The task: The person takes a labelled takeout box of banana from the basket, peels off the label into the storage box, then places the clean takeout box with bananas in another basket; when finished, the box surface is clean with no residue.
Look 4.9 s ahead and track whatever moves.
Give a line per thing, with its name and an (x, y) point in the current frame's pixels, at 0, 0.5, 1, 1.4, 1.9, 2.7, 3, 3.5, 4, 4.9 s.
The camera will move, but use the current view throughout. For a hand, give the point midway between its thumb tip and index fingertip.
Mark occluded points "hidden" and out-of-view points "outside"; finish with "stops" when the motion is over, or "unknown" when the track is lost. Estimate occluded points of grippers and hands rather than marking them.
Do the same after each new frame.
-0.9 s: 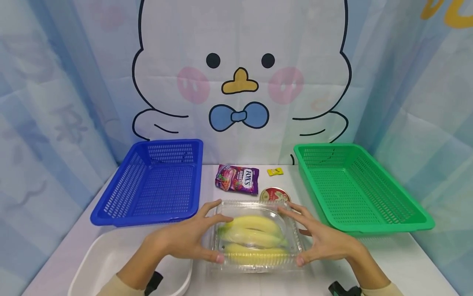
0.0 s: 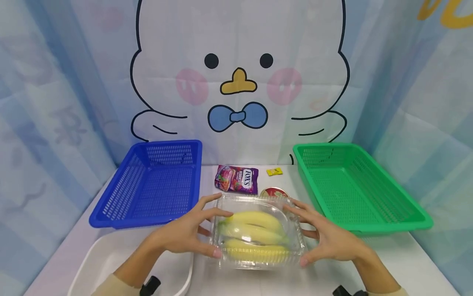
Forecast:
clear plastic takeout box of bananas: (256, 232) (254, 220) (252, 202) (245, 188) (230, 180) (201, 174) (190, 174) (171, 173) (158, 176) (155, 185)
left hand: (230, 231) (221, 217) (217, 199) (210, 188) (197, 176) (168, 168) (158, 168) (142, 166) (132, 170) (136, 185)
right hand: (292, 229) (295, 217) (296, 194) (284, 188) (269, 175) (238, 167) (227, 167) (207, 165) (190, 167) (183, 177)

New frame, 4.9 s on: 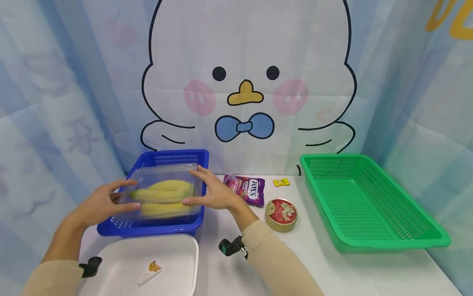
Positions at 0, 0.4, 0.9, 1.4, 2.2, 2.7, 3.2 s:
left hand: (143, 193) (143, 195) (141, 199) (140, 201) (143, 199) (146, 197) (155, 188)
right hand: (189, 185) (189, 186) (187, 191) (187, 190) (188, 194) (190, 195) (203, 196)

